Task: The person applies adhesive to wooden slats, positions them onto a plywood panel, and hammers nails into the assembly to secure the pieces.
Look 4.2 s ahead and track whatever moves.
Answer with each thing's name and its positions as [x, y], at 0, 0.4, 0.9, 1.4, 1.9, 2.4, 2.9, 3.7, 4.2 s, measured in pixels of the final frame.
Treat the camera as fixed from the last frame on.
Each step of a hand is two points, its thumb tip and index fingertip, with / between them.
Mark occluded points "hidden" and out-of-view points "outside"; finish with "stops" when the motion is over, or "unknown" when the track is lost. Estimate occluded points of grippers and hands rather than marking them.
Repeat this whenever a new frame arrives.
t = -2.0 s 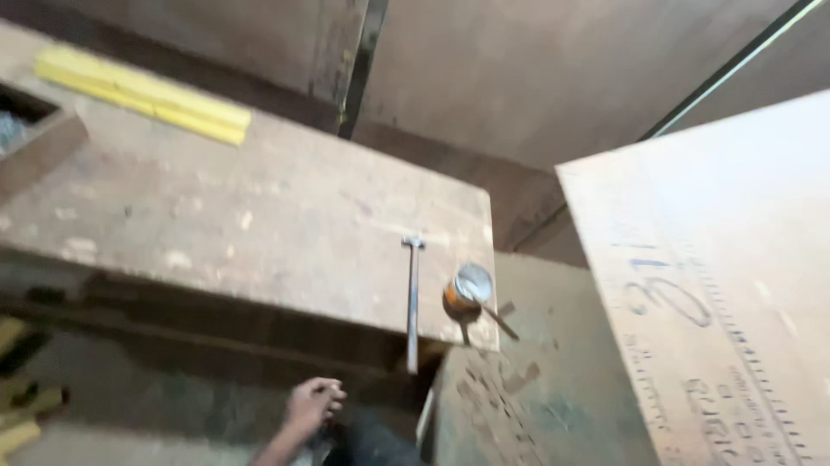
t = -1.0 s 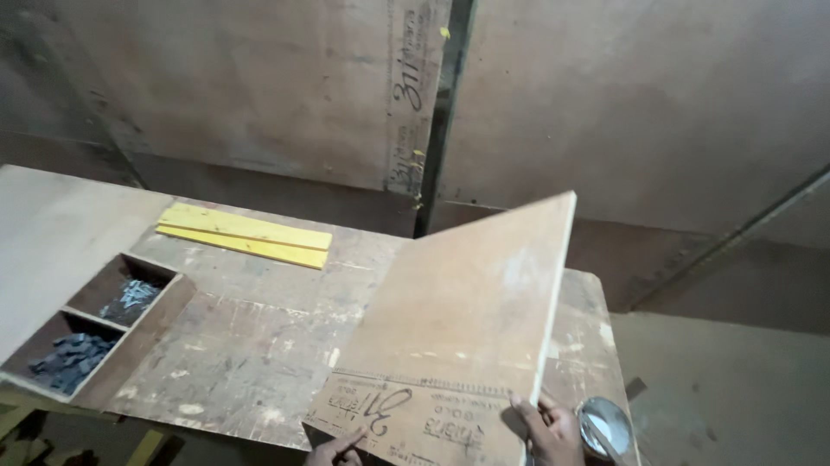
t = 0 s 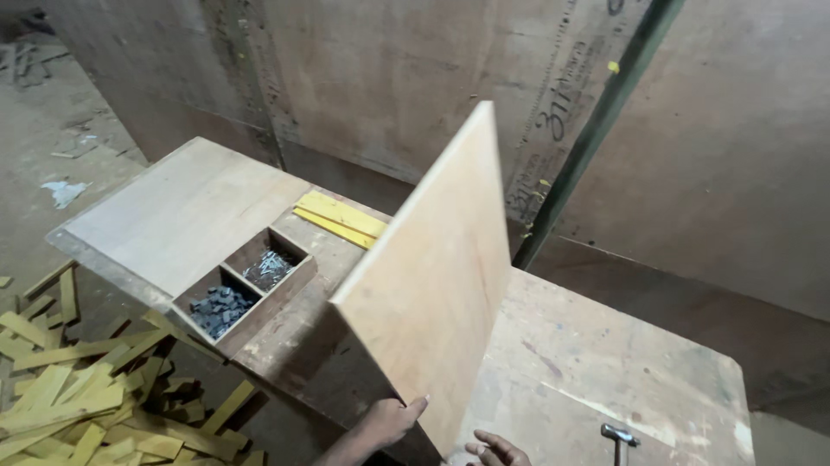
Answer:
square plywood panel: [434, 278] [394, 301] [439, 318] [481, 373] [485, 376] [494, 364] [482, 365] stops
yellow wooden slat: [348, 217] [348, 217] [348, 217] [348, 217] [348, 217] [348, 217] [348, 217] [346, 239] [414, 341]
left hand: [421, 400]/[407, 420] [417, 395]/[408, 411] [447, 424]/[431, 443] outside outside [436, 448]/[437, 461] [397, 325]/[399, 329] [405, 276]/[409, 278] [440, 380]/[444, 384]
right hand: [473, 428]/[477, 416] [500, 405]/[502, 419] [539, 452]/[527, 463] outside outside outside outside outside outside

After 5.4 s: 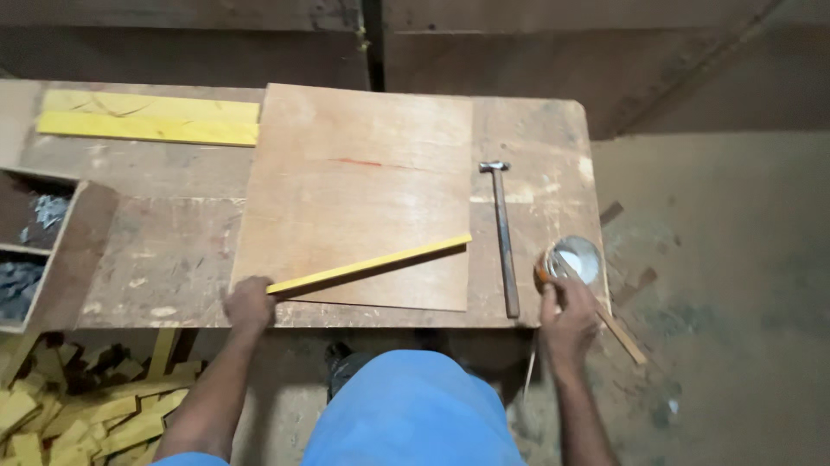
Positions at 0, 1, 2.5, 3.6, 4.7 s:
yellow wooden slat: [370, 264] [362, 252] [382, 245] [425, 282] [432, 295]
wooden glue spreader stick: [599, 308] [592, 282] [556, 282] stops
left hand: [280, 295]/[274, 288] [261, 278]/[269, 281] [285, 266]/[325, 269] [445, 353]/[443, 291] [427, 412]/[426, 387]
right hand: [549, 290]/[555, 280] [597, 284]/[594, 290] [554, 320]/[555, 309] [552, 321]/[552, 313] [554, 313]/[556, 304]

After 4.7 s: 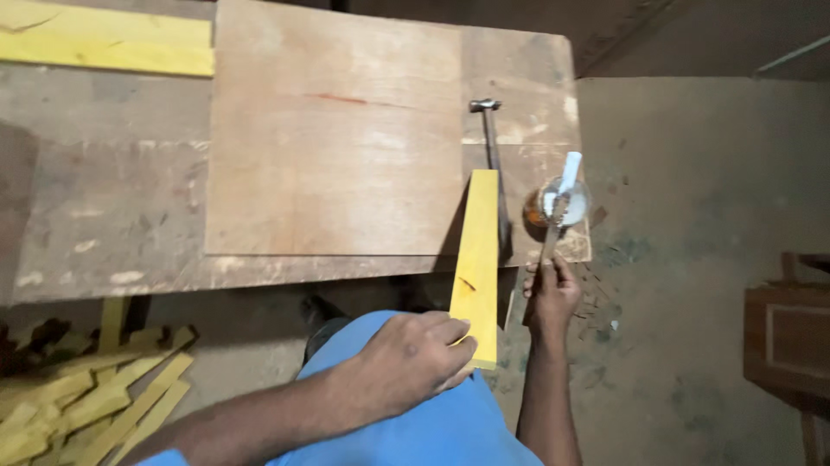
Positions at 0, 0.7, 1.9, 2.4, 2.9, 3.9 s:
yellow wooden slat: [479, 256] [476, 231] [456, 230] [484, 228] [492, 245] [487, 240]
left hand: [468, 373]/[464, 348] [444, 307]/[443, 287] [403, 309]/[398, 294] [487, 316]/[490, 300] [488, 345]/[506, 322] [483, 318]/[472, 326]

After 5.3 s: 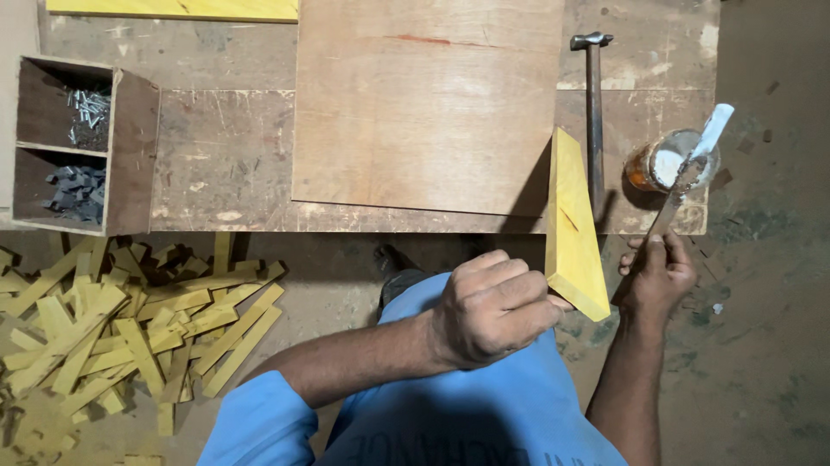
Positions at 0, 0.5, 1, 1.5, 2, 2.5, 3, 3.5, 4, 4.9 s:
yellow wooden slat: [572, 214] [570, 216] [586, 216] [552, 220] [482, 198] [463, 186] [451, 184] [455, 184] [458, 187] [456, 173]
wooden glue spreader stick: [672, 203] [669, 203] [670, 199] [680, 208] [640, 215] [564, 234] [562, 228] [572, 226] [565, 225] [572, 227]
left hand: [562, 305]/[538, 315] [562, 301]/[540, 312] [564, 302]/[546, 309] [513, 304]/[514, 255] [383, 248]/[380, 228] [359, 226]/[358, 210] [353, 220]/[348, 217] [352, 220]/[347, 212] [355, 224]/[352, 212] [349, 200]/[342, 184]
right hand: [654, 238]/[660, 225] [651, 240]/[653, 228] [652, 239]/[650, 226] [659, 244]/[659, 231] [625, 247]/[629, 236] [572, 256]/[575, 239] [568, 251]/[572, 233] [577, 250]/[581, 233] [570, 249]/[574, 232] [578, 251]/[582, 234]

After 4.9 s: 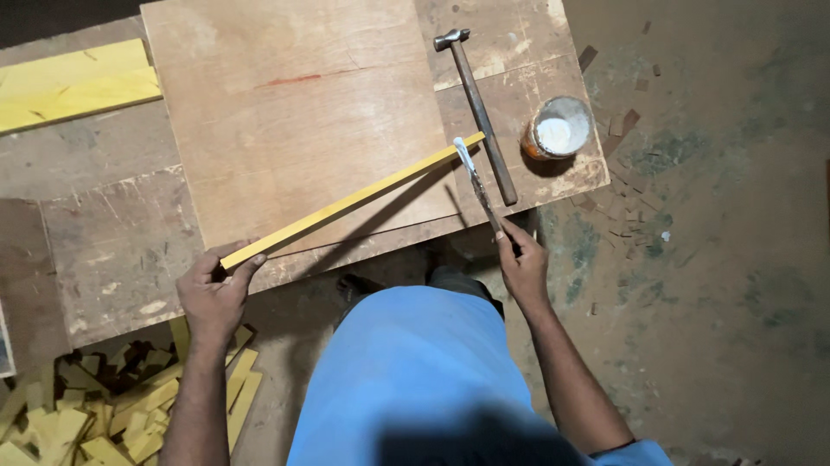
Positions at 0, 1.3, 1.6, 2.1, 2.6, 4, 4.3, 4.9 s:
yellow wooden slat: [361, 197] [368, 191] [383, 177] [379, 188] [365, 214] [345, 232] stops
wooden glue spreader stick: [490, 214] [517, 226] [526, 225] [521, 219] [480, 229] [502, 217] [483, 221] [495, 208]
left hand: [258, 259]/[246, 244] [254, 203]/[219, 192] [313, 194]/[231, 159] [289, 214]/[241, 196] [271, 283]/[257, 271] [251, 305]/[235, 295] stops
right hand: [501, 235]/[501, 217] [525, 248]/[524, 231] [534, 252]/[532, 235] [530, 247]/[527, 230] [491, 244]/[489, 228] [504, 229]/[507, 215] [490, 235]/[489, 217] [501, 227]/[501, 209]

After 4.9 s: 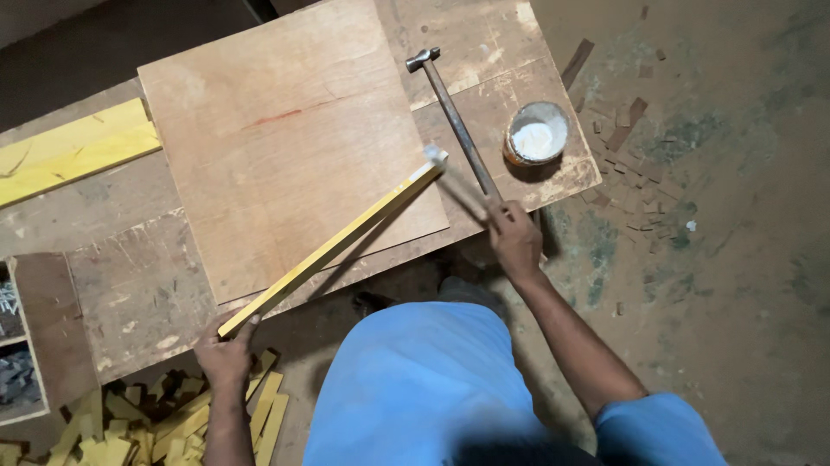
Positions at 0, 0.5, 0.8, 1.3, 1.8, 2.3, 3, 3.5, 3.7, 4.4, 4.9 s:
wooden glue spreader stick: [480, 201] [476, 182] [455, 188] [442, 183] [423, 250] [427, 233] [478, 218] [398, 272] [410, 264] [460, 156] [396, 208]
left hand: [254, 318]/[241, 310] [251, 323]/[237, 316] [254, 328]/[239, 323] [256, 324]/[242, 320] [251, 307]/[239, 301] [260, 303]/[250, 293] [259, 306]/[249, 296] [261, 304]/[250, 295] [261, 307]/[251, 296] stops
right hand: [488, 219]/[485, 201] [475, 200]/[483, 180] [454, 201]/[452, 189] [440, 207]/[443, 187] [441, 259]/[436, 241] [441, 245]/[433, 229] [476, 230]/[473, 212] [409, 289]/[400, 268] [417, 284]/[415, 259] [446, 163]/[447, 154] [380, 232]/[382, 204]

